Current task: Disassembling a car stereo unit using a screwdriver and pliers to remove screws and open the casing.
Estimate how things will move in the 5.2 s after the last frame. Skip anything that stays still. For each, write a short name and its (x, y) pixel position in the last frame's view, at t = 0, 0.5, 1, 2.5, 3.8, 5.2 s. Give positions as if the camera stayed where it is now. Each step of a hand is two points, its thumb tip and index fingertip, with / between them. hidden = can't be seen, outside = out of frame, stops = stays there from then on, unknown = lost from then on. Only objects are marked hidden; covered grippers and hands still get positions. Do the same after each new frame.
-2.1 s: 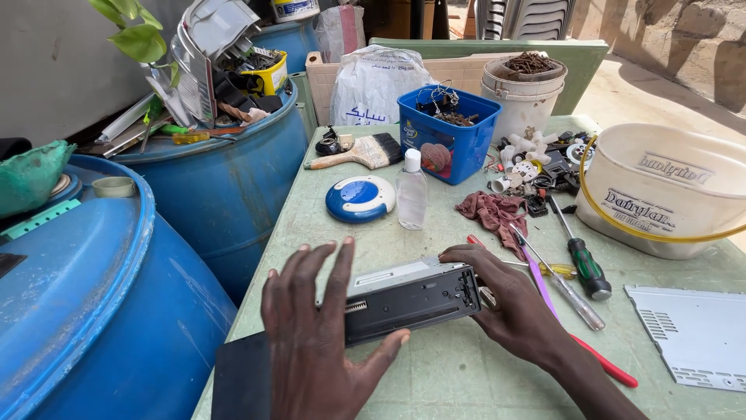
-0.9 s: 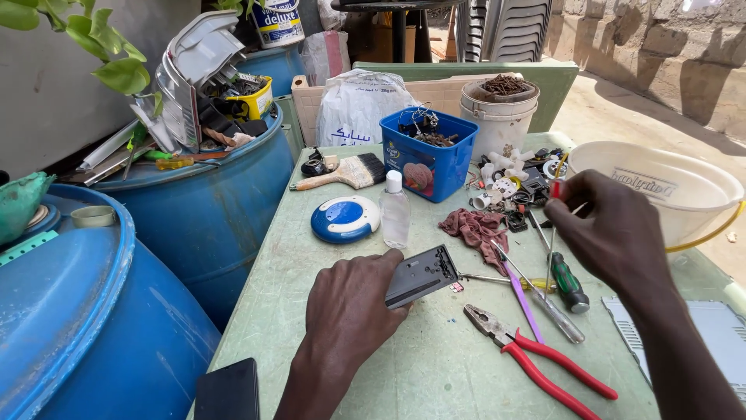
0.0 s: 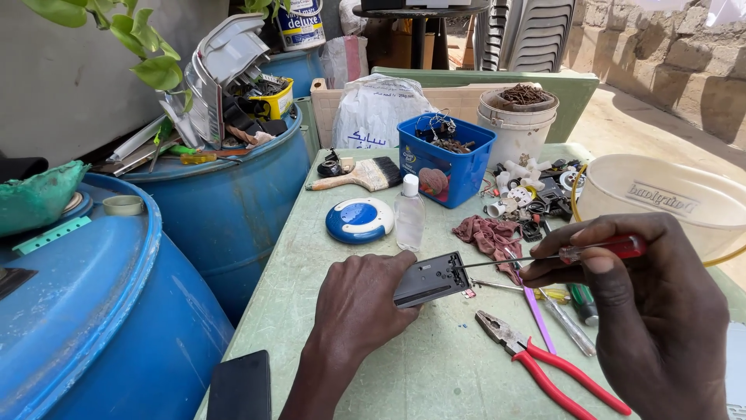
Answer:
black and silver car stereo: (420, 281) (419, 283) (420, 283) (414, 278) (414, 278) (407, 273)
red-handled screwdriver: (557, 257) (529, 251) (525, 254) (489, 252) (491, 239) (495, 220)
left hand: (414, 308)/(415, 264) (416, 309)/(413, 269) (418, 308)/(411, 274) (416, 303)/(411, 259) (415, 305)/(409, 261) (426, 304)/(409, 248)
right hand: (595, 252)/(580, 245) (566, 240)/(557, 236) (563, 242)/(550, 236) (497, 227)/(529, 242) (505, 228)/(490, 212) (501, 191)/(557, 219)

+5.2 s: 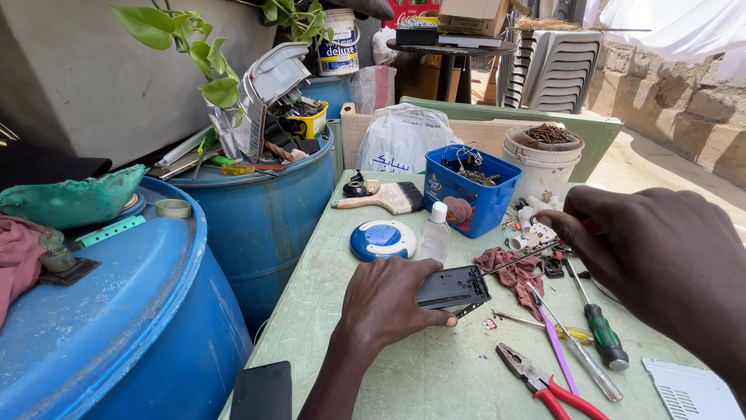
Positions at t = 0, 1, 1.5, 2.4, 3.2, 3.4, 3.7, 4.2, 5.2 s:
right hand: (545, 220)/(598, 250) (557, 225)/(570, 244) (556, 223)/(568, 243) (561, 225)/(570, 243) (479, 283)/(471, 278) (473, 284)/(472, 283) (474, 280)/(486, 296) (485, 276)/(486, 292) (473, 286)/(469, 286)

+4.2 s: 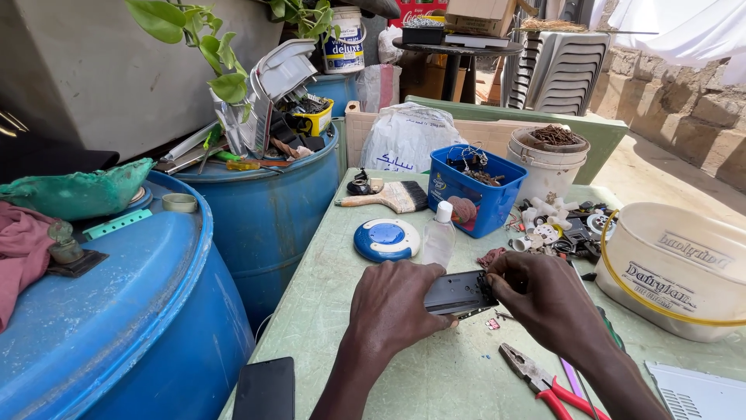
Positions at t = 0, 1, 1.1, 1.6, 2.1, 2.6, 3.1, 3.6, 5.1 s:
left hand: (458, 323)/(443, 277) (457, 321)/(442, 278) (455, 320)/(441, 280) (455, 323)/(441, 280) (457, 321)/(441, 279) (461, 322)/(442, 276) (461, 322)/(441, 279) (459, 322)/(442, 276) (463, 324)/(454, 262)
right hand: (490, 279)/(490, 295) (478, 289)/(473, 289) (479, 288)/(474, 290) (477, 283)/(489, 297) (481, 282)/(490, 293) (485, 286)/(479, 297) (479, 290)/(475, 297) (478, 291)/(475, 300) outside

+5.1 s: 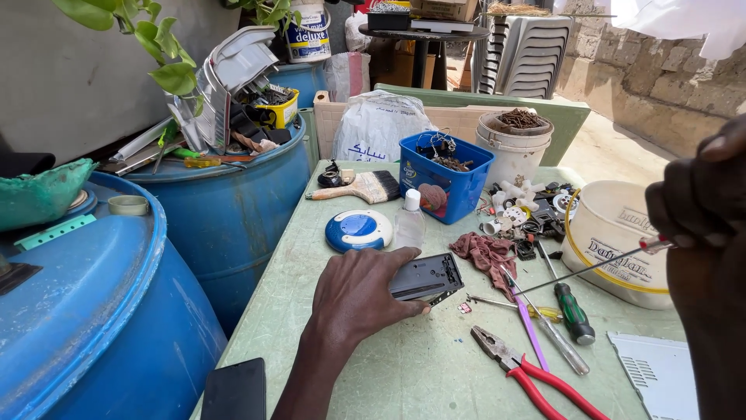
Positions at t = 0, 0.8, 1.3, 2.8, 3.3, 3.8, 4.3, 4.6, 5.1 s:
red-handled screwdriver: (629, 253) (536, 249) (535, 243) (504, 221) (503, 230) (515, 229) (516, 227) (506, 231) (507, 221)
left hand: (428, 310)/(418, 249) (423, 305)/(411, 266) (424, 305)/(410, 266) (420, 298)/(409, 255) stops
right hand: (745, 153)/(712, 161) (689, 142)/(597, 190) (686, 132)/(589, 183) (490, 191)/(533, 189) (499, 224)/(519, 228) (514, 217)/(549, 226) (515, 211)/(531, 226) (511, 226)/(512, 224) (517, 211)/(508, 215)

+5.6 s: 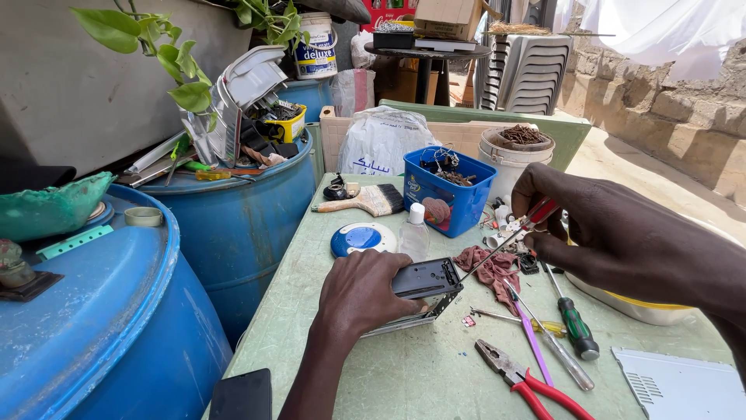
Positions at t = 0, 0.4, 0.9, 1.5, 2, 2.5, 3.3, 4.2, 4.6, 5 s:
black and silver car stereo: (415, 287) (416, 286) (415, 286) (416, 286) (415, 286) (421, 291) (429, 311) (416, 314) (405, 301) (401, 289)
red-handled screwdriver: (513, 234) (519, 235) (511, 232) (503, 228) (520, 239) (522, 248) (627, 342) (509, 321) (559, 361) (491, 230)
left hand: (427, 306)/(412, 265) (427, 306)/(414, 264) (426, 305)/(413, 264) (426, 305)/(413, 264) (425, 304)/(412, 263) (436, 321)/(420, 273) (439, 338)/(433, 282) (399, 349)/(391, 275) (409, 326)/(352, 269) (406, 312)/(370, 279)
right hand: (533, 240)/(526, 226) (515, 224)/(553, 218) (520, 225)/(526, 221) (500, 208)/(544, 241) (505, 224)/(549, 234) (523, 238)/(522, 234) (628, 242)/(608, 278) (470, 322)/(460, 277) (540, 251)/(507, 268) (544, 159)/(518, 175)

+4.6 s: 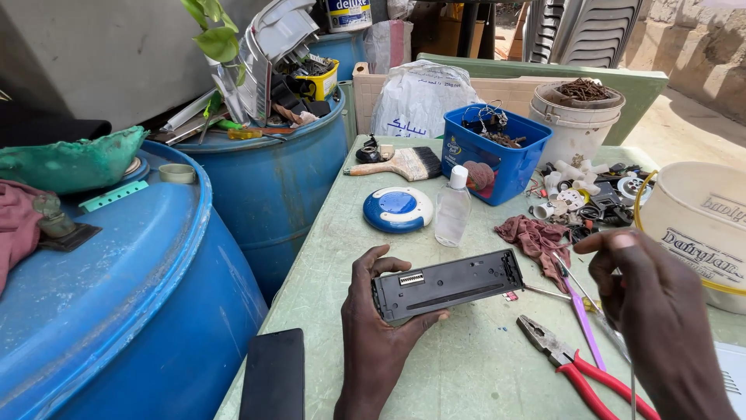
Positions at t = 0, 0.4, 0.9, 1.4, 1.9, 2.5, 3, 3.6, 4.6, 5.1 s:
black and silver car stereo: (446, 285) (442, 271) stops
red-handled screwdriver: (633, 367) (575, 213) (503, 218) (503, 218) (489, 227) (487, 211) (498, 203) (502, 221) (513, 224) (517, 224)
left hand: (450, 313)/(388, 246) (448, 298)/(408, 258) (441, 297)/(403, 263) stops
right hand: (619, 237)/(571, 254) (673, 116)/(625, 140) (580, 124)/(548, 197) (575, 124)/(546, 199) (553, 143)/(499, 204) (546, 118)/(516, 177) (516, 172)/(521, 183) (540, 203)/(527, 236) (506, 228)/(490, 205) (506, 211)/(562, 216)

